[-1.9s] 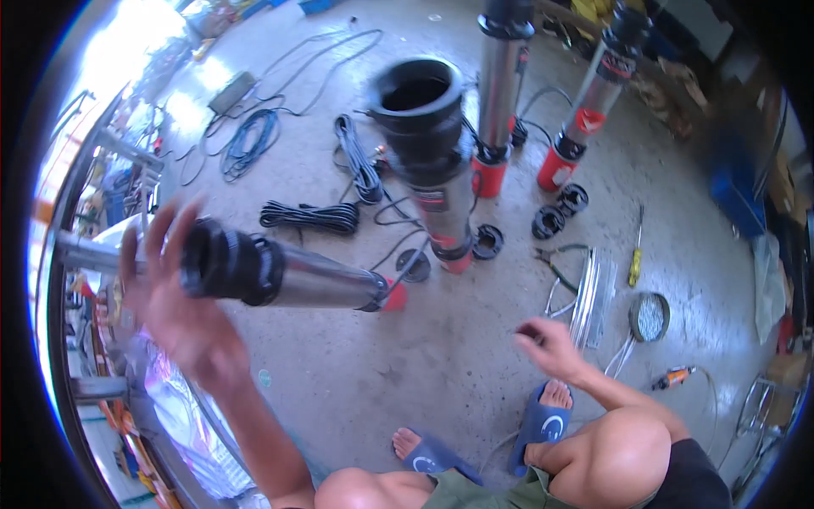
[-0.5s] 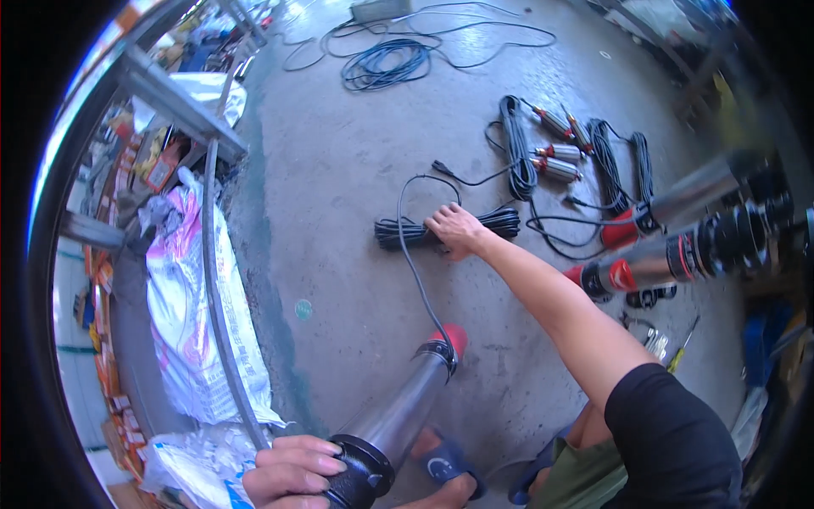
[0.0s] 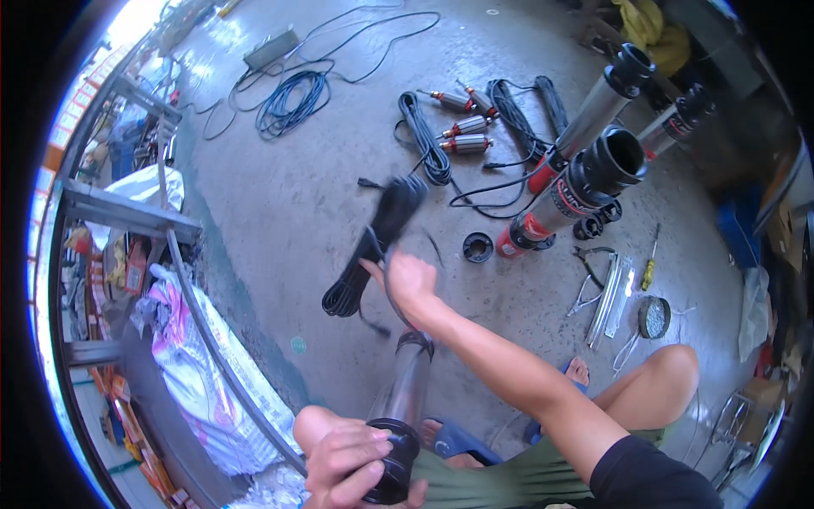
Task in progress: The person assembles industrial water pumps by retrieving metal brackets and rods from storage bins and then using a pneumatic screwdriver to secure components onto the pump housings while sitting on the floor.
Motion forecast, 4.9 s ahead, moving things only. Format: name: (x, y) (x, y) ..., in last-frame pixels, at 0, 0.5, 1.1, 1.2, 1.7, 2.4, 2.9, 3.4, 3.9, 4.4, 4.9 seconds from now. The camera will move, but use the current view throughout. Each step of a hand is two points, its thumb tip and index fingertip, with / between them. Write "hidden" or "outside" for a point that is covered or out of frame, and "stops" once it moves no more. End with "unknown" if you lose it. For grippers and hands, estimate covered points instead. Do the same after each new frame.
steel pump with red base: (407, 388) (379, 385) (422, 390) (417, 402) (414, 428) (493, 387) (511, 384) (498, 409) (498, 409) (498, 402) (496, 396)
coiled black power cable: (373, 248) (396, 287) (412, 275) stops
flexible metal mesh strip: (621, 295) (621, 295) hidden hidden hidden hidden (628, 282) (695, 250) (487, 348) (484, 357) (484, 356)
left hand: (429, 482)/(385, 465) (372, 453)/(337, 434) (426, 461)/(388, 458) (420, 483)/(385, 478) outside (523, 451)/(514, 452) (537, 479)/(509, 469) (393, 454)/(386, 439) (463, 379)/(454, 341) (479, 389)/(468, 369) (503, 401)/(473, 372)
right hand: (367, 264)/(396, 262) (366, 207)/(379, 209) (412, 309)/(409, 295) (417, 337)/(413, 348) (455, 323)/(448, 321) (649, 259)/(646, 253) (615, 296)/(623, 261) (712, 258)/(715, 255) (514, 343)/(508, 337) (506, 360)/(486, 353) (511, 365)/(492, 354)

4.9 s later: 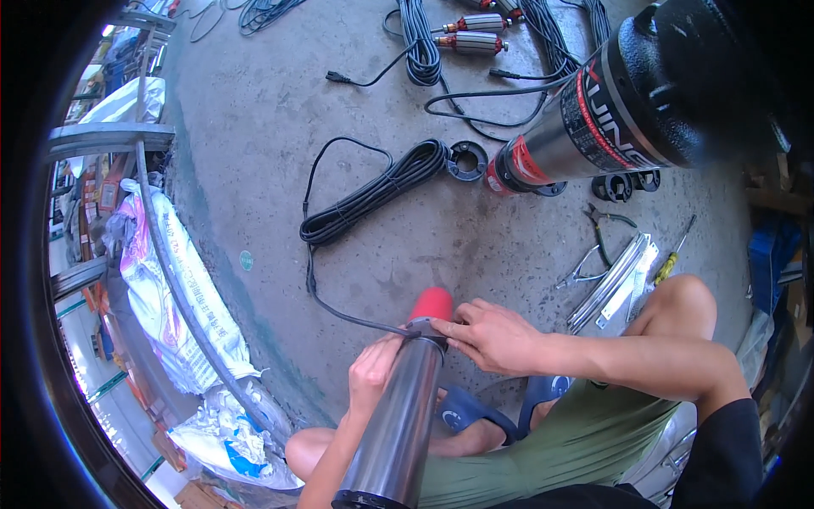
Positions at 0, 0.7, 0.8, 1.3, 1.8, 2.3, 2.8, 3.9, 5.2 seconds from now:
steel pump with red base: (401, 407) (389, 410) (360, 404) (343, 291) (395, 288) (395, 294) (394, 287) (440, 277) (409, 279)
flexible metal mesh strip: (421, 328) (416, 334) (404, 328) (408, 292) (435, 288) (433, 293) (436, 288) (427, 280) (432, 277)
left hand: (437, 385)/(407, 340) (416, 372)/(404, 336) (405, 370)/(395, 336) (382, 295)/(399, 291) (433, 282)/(430, 291) (430, 301)/(427, 294) (464, 300)/(415, 292) (435, 279)/(426, 269) (442, 281)/(420, 270)
right hand: (457, 345)/(437, 323) (445, 344)/(430, 324) (434, 353)/(388, 320) (400, 302)/(404, 280) (427, 297)/(436, 272) (435, 284)/(440, 271) (436, 285)/(444, 277) (651, 327)/(657, 325) (475, 274)/(476, 267)

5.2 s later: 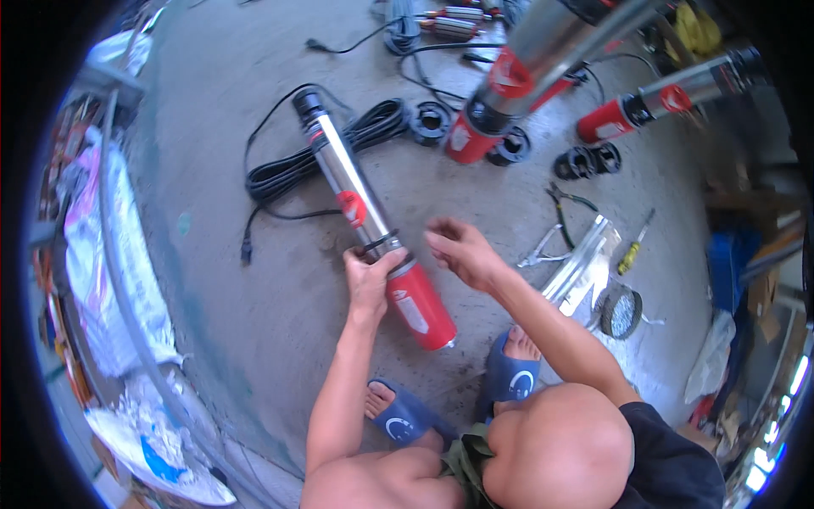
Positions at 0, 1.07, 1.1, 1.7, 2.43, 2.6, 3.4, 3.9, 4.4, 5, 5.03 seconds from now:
orange pneumatic screwdriver: hidden (670, 279) (661, 279) (440, 210) (438, 219) (438, 217) (440, 213) (438, 222) (443, 219) (507, 228) (529, 245)
right hand: (436, 239)/(435, 237) (671, 266)/(658, 221) (655, 261)/(648, 213) (407, 203)/(414, 152) (414, 208)/(419, 185) (413, 208)/(419, 185) (417, 207)/(421, 183) (414, 210)/(420, 188) (415, 214)/(420, 194) (463, 225)/(473, 198) (486, 236)/(498, 211)

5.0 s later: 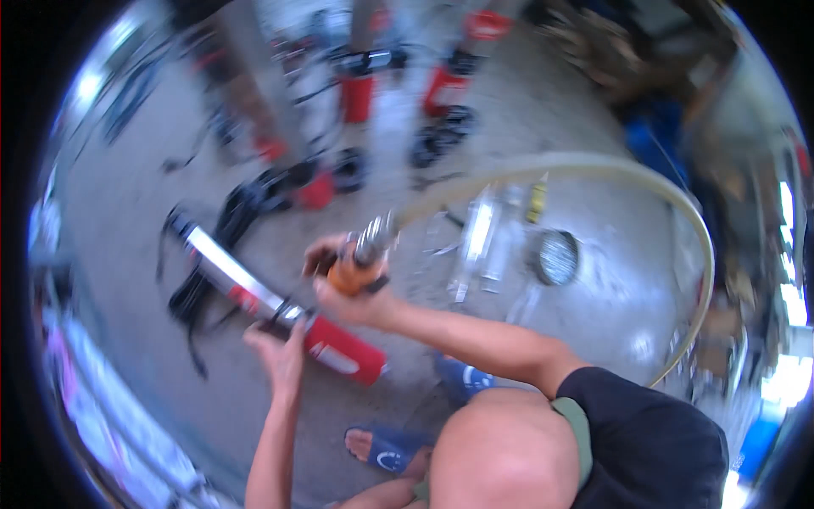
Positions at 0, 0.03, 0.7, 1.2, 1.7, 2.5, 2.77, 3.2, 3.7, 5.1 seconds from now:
orange pneumatic screwdriver: (354, 270) (377, 276) (590, 339) (618, 319) (658, 292) (342, 348) (346, 328) (339, 320) (324, 299) (346, 280)
small silver screw: hidden hidden hidden hidden (571, 275) (313, 341) (313, 336) (316, 320) (280, 334) hidden
left hand: (301, 317)/(273, 318) (300, 318)/(270, 313) (563, 273)/(560, 275) (562, 275)/(559, 276) (564, 268)/(562, 268) (293, 342)/(306, 337) (299, 337)/(311, 332) (306, 319)/(315, 320) (295, 336)/(306, 342) (285, 330)/(285, 332)
right hand: (321, 283)/(317, 257) (345, 283)/(341, 258) (569, 329)/(582, 313) (603, 311)/(617, 291) (642, 278)/(655, 254) (323, 349)/(308, 309) (324, 332)/(317, 297) (317, 324)/(313, 301) (306, 307)/(299, 289) (324, 283)/(316, 271)

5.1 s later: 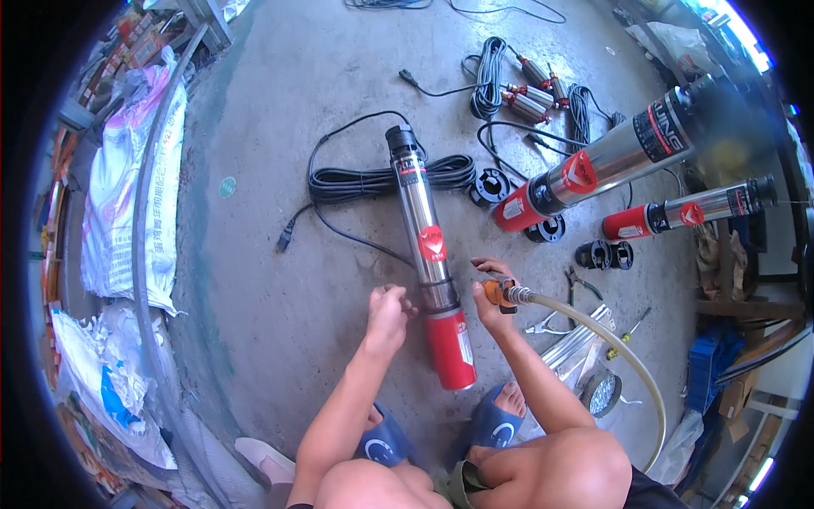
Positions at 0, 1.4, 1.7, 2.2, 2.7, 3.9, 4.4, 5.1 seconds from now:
orange pneumatic screwdriver: (497, 293) (466, 150) (465, 132) (460, 116) (450, 117) (470, 165) (474, 147) (474, 150)
left hand: (404, 283)/(399, 284) (403, 158)/(414, 164) (406, 161)/(416, 158) (376, 190)/(381, 181) (375, 189)/(378, 182) (402, 169)/(411, 175) (393, 162)/(401, 163) (399, 166)/(411, 168)
right hand: (477, 280)/(481, 267) (428, 143)/(435, 124) (435, 125)/(439, 111) (431, 115)/(432, 107) (417, 118)/(420, 109) (432, 158)/(435, 135) (438, 143)/(440, 122) (437, 148)/(438, 126)

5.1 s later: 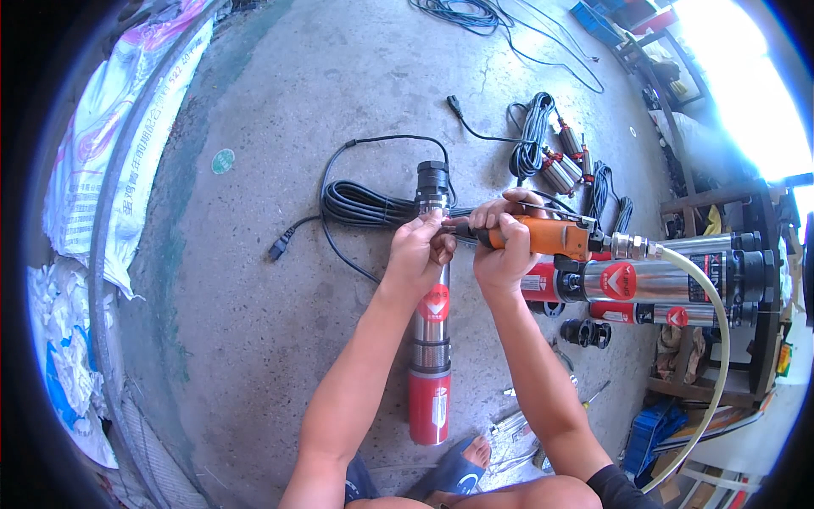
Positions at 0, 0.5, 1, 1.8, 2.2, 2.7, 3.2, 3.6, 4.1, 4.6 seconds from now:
steel pump with red base: (432, 308) (432, 308) (432, 308) (437, 294) (438, 296) (437, 296) (399, 301) (368, 296) (350, 330) (390, 337)
orange pneumatic screwdriver: (541, 235) (528, 239) (514, 209) (492, 163) (500, 164) (505, 173) (533, 424) (485, 412) (486, 359) (486, 359)
left hand: (436, 211)/(448, 217) (438, 208)/(450, 220) (413, 194)/(428, 199) (459, 300)/(416, 269) (459, 303)/(417, 270) (458, 297)/(416, 264) (415, 314)/(368, 290) (391, 329)/(348, 295) (383, 369)/(335, 340) (413, 368)/(386, 340)
right hand: (504, 219)/(510, 194) (485, 225)/(495, 197) (477, 193)/(488, 173) (452, 165)/(454, 152) (463, 163)/(468, 157) (473, 166)/(482, 154) (524, 403)/(512, 399) (477, 390)/(451, 394) (378, 298)/(344, 330) (437, 354)/(434, 336)

